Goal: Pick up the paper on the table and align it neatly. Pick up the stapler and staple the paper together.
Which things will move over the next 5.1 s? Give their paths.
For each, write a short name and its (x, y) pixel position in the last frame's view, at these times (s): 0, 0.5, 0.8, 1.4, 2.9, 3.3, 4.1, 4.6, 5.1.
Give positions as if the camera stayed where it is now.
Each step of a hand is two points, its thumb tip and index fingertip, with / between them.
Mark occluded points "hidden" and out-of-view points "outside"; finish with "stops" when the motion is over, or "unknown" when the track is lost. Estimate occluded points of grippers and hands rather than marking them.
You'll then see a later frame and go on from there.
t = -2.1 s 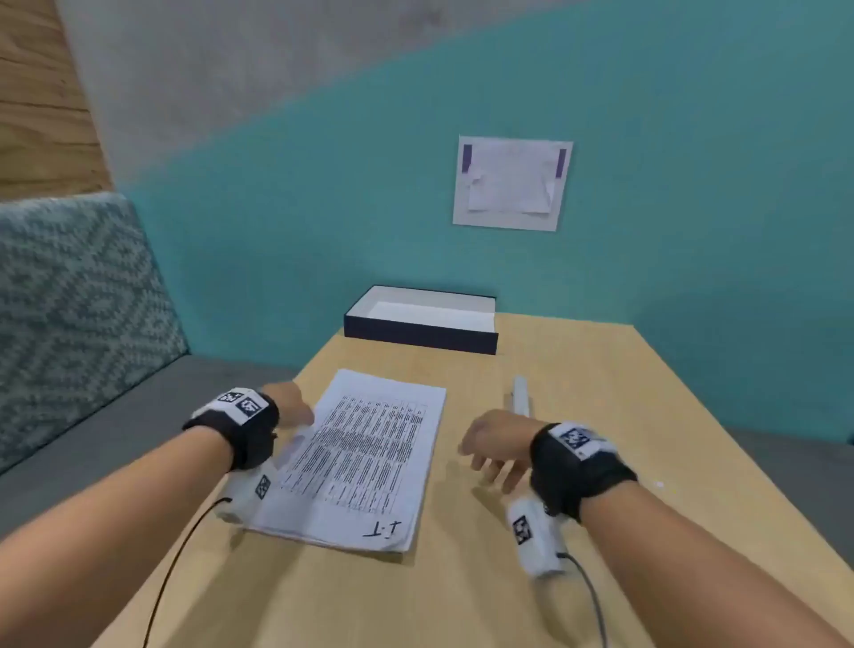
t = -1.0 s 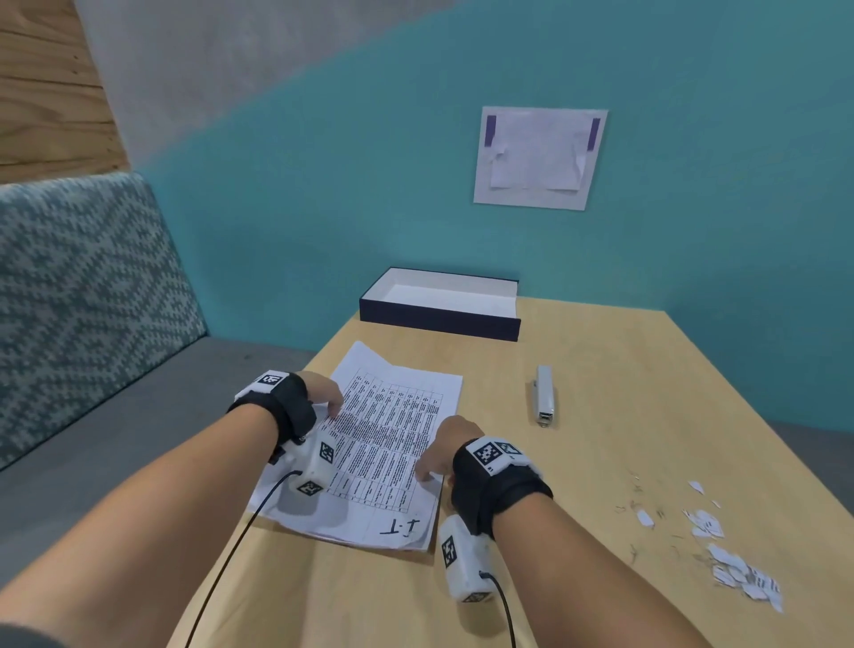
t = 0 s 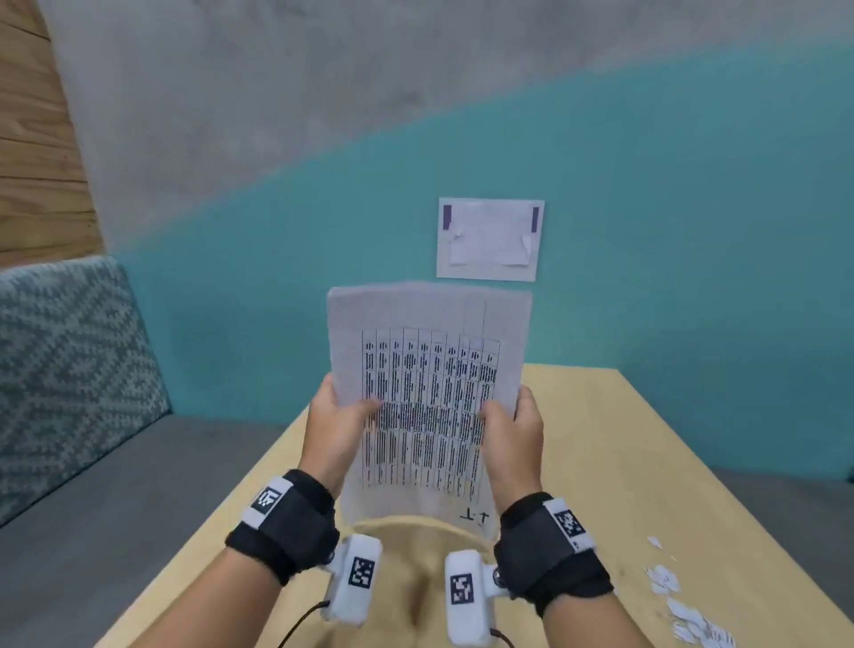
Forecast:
stack of printed paper: (427, 408) (432, 421) (434, 420) (401, 406) (414, 407) (472, 407) (501, 468) (502, 474) (502, 477)
light grey stapler: hidden hidden hidden (504, 455) (551, 343) (619, 260) (581, 246) (588, 249) (579, 257)
left hand: (373, 405)/(367, 374) (379, 424)/(379, 393) (380, 433)/(377, 398) (352, 405)/(355, 390) (366, 398)/(371, 388) (420, 386)/(425, 386) (456, 412)/(462, 409) (460, 420)/(466, 416) (457, 423)/(465, 419)
right hand: (493, 409)/(486, 393) (484, 427)/(482, 405) (488, 435)/(483, 410) (512, 441)/(509, 430) (586, 310)/(574, 317) (681, 216)/(659, 234) (633, 179)/(599, 216) (646, 184)/(612, 227) (629, 193)/(603, 227)

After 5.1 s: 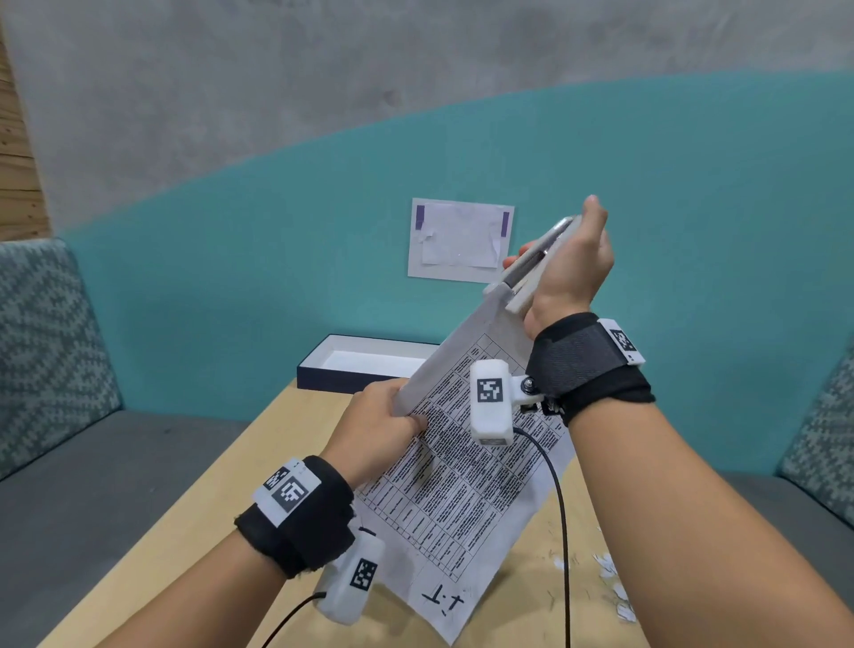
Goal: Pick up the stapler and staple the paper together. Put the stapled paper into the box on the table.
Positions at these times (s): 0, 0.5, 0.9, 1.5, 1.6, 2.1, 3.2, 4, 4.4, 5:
stack of printed paper: (464, 470) (404, 436) (378, 411) (380, 402) (386, 398) (362, 409) (370, 349) (392, 409) (390, 349) (387, 358)
light grey stapler: (538, 261) (522, 389) (459, 481) (449, 491) stops
left hand: (423, 418)/(430, 414) (354, 409)/(361, 407) (332, 398)/(334, 395) (331, 394)/(337, 385) (329, 395)/(337, 383) (312, 443)/(316, 409) (325, 384)/(330, 366) (287, 423)/(294, 407) (317, 364)/(318, 354) (347, 339)/(336, 355)
right hand: (588, 204)/(564, 235) (547, 350)/(543, 350) (467, 455)/(487, 467) (482, 406)/(461, 425) (455, 394)/(440, 399) (417, 449)/(417, 427) (430, 415)/(427, 402) (469, 458)/(456, 443) (457, 382)/(451, 378) (441, 370)/(440, 365)

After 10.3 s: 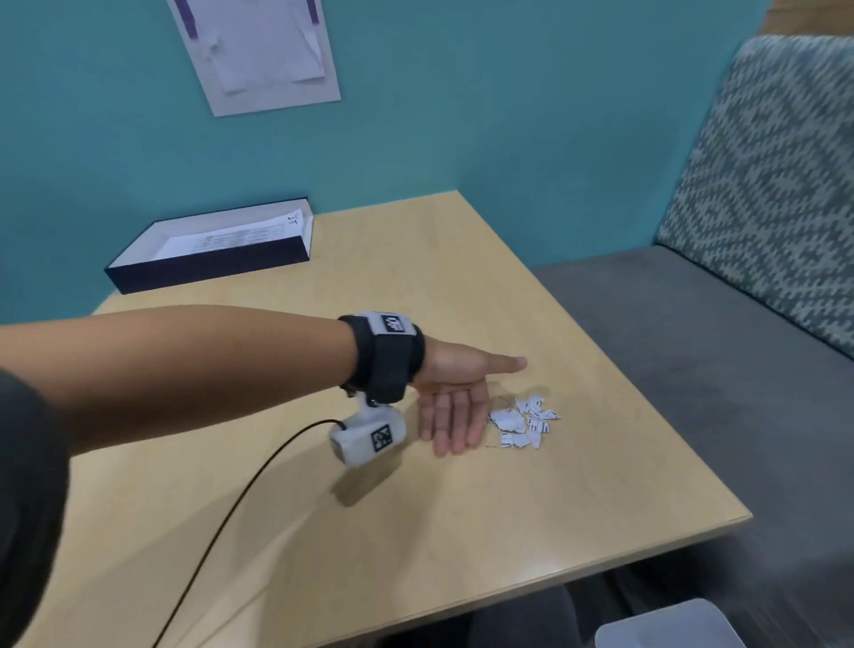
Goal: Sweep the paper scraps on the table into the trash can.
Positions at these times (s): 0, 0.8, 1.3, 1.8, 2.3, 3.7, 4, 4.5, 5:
pile of white paper scraps: hidden hidden (550, 431) (550, 431) (550, 431) (678, 473) hidden hidden hidden
white plastic trash can: (670, 631) (670, 631) (670, 631) (664, 637) (660, 642) (703, 629) outside (733, 636) (765, 615)

